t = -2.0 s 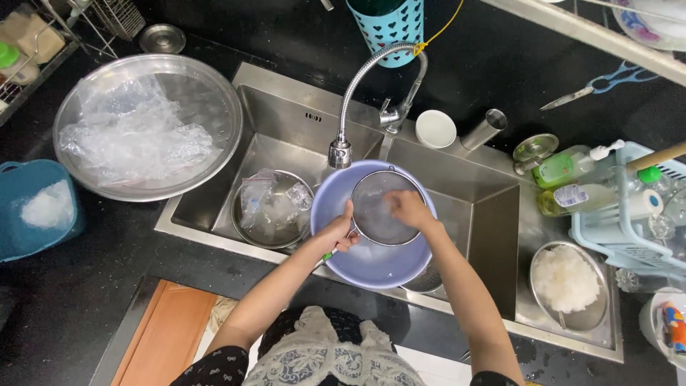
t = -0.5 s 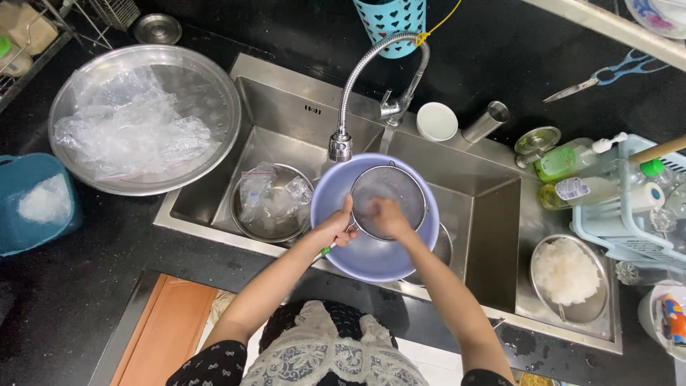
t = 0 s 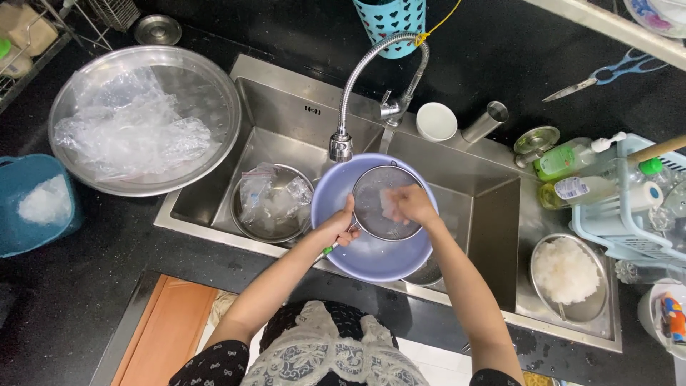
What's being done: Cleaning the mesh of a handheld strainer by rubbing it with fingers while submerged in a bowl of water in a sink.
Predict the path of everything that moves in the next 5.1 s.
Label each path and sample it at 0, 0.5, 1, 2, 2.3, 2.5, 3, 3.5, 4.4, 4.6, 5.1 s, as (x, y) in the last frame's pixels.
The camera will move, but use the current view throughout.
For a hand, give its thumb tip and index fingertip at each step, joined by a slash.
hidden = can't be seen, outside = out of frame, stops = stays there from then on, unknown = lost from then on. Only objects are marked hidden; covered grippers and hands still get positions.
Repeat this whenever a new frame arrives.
right hand: (391, 199)/(388, 200) (363, 212)/(360, 199) (406, 206)/(386, 196) (374, 213)/(374, 186) (374, 207)/(376, 204) (390, 185)/(385, 192) (401, 195)/(390, 190) (392, 199)/(394, 190) (374, 217)/(368, 204) (392, 200)/(386, 192) (390, 219)/(373, 214)

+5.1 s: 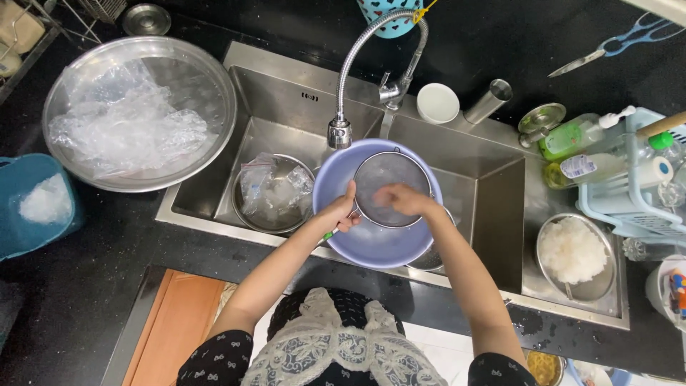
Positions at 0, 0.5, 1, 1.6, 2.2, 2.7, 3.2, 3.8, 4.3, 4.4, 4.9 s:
left hand: (353, 180)/(360, 205) (351, 178)/(360, 207) (352, 177)/(360, 207) (364, 203)/(363, 205) (361, 205)/(358, 198) (360, 204)/(359, 196) (361, 207)/(359, 196) stops
right hand: (393, 203)/(375, 199) (382, 176)/(390, 185) (369, 201)/(376, 185) (382, 197)/(388, 182) (379, 206)/(374, 191) (382, 200)/(373, 189) (377, 202)/(377, 189) (390, 194)/(393, 184) (381, 186)/(382, 183) (391, 174)/(391, 174) (391, 174)/(392, 179)

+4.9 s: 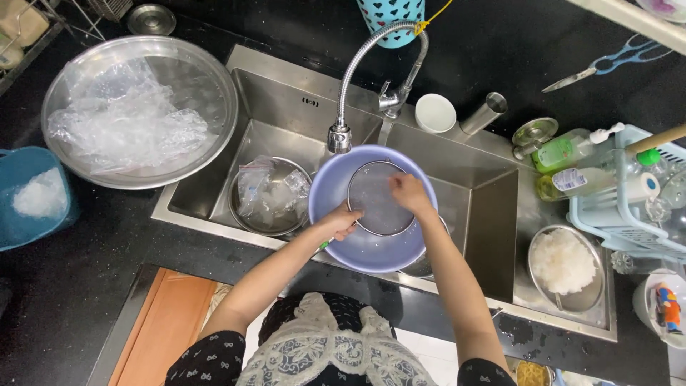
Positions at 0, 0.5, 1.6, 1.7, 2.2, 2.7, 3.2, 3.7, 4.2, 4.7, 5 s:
left hand: (361, 214)/(358, 206) (364, 209)/(358, 206) (370, 213)/(370, 215) (370, 213)/(370, 213) (365, 214)/(361, 222) (362, 215)/(358, 222) (362, 216)/(362, 220) (365, 211)/(363, 214) (355, 183)/(362, 221) (348, 183)/(359, 223) (364, 200)/(361, 212)
right hand: (389, 181)/(390, 185) (392, 187)/(391, 186) (382, 200)/(396, 191) (378, 205)/(389, 192) (382, 205)/(374, 194) (378, 207)/(372, 198) (375, 185)/(380, 175) (379, 200)/(385, 189) (365, 202)/(364, 189) (372, 196)/(371, 188) (373, 201)/(369, 188)

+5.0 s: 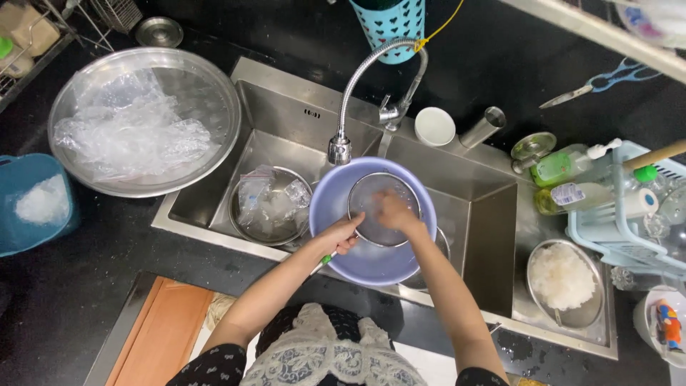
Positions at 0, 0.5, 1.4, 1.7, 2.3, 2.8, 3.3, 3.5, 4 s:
left hand: (364, 212)/(361, 223) (365, 204)/(364, 223) (348, 194)/(357, 234) stops
right hand: (373, 213)/(369, 200) (385, 218)/(381, 213) (383, 230)/(373, 223) (376, 212)/(372, 201) (376, 217)/(371, 205) (356, 218)/(352, 197) (392, 237)/(365, 238) (394, 215)/(384, 214) (372, 237)/(378, 223)

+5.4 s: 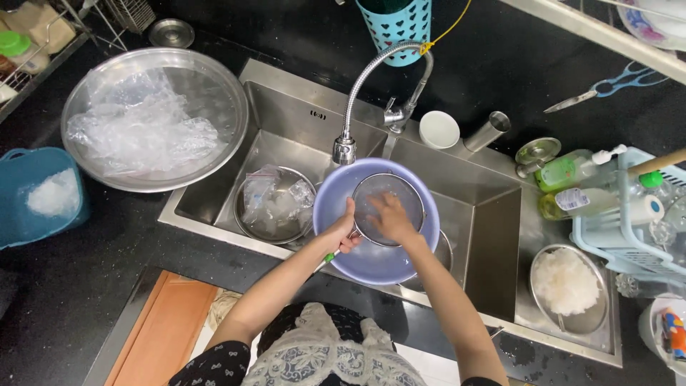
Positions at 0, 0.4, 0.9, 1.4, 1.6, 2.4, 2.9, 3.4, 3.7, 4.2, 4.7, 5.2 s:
right hand: (368, 217)/(366, 198) (397, 214)/(379, 197) (381, 227)/(371, 223) (366, 218)/(368, 208) (373, 211)/(367, 208) (376, 211)/(389, 228) (366, 230)/(366, 223) (387, 207)/(378, 191) (361, 225)/(368, 204) (379, 224)/(374, 217) (398, 209)/(391, 196) (380, 203)/(380, 207)

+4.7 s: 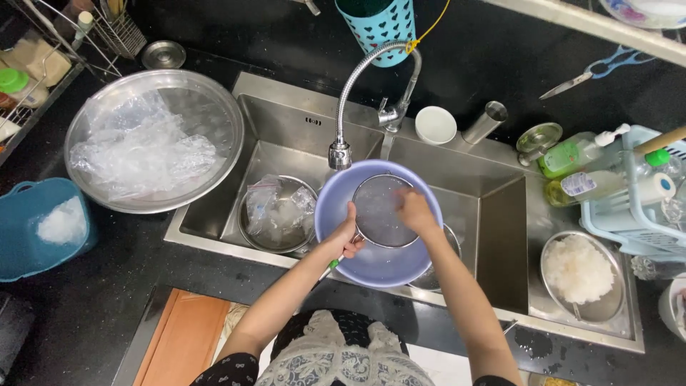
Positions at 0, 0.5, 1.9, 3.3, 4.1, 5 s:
right hand: (401, 208)/(393, 195) (382, 204)/(382, 207) (358, 211)/(369, 183) (360, 209)/(374, 184) (360, 211)/(377, 184) (367, 220)/(377, 199)

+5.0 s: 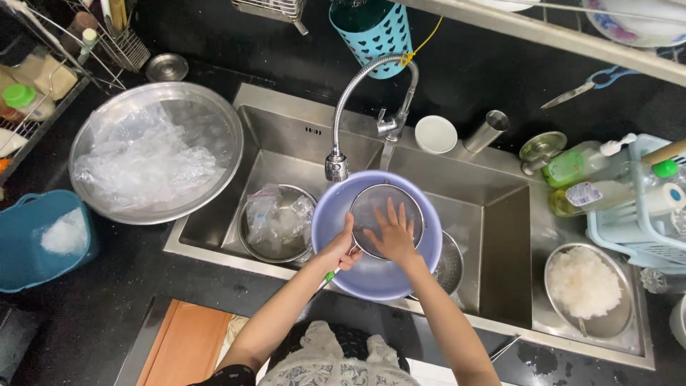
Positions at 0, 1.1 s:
right hand: (364, 231)/(374, 209) (387, 201)/(389, 197)

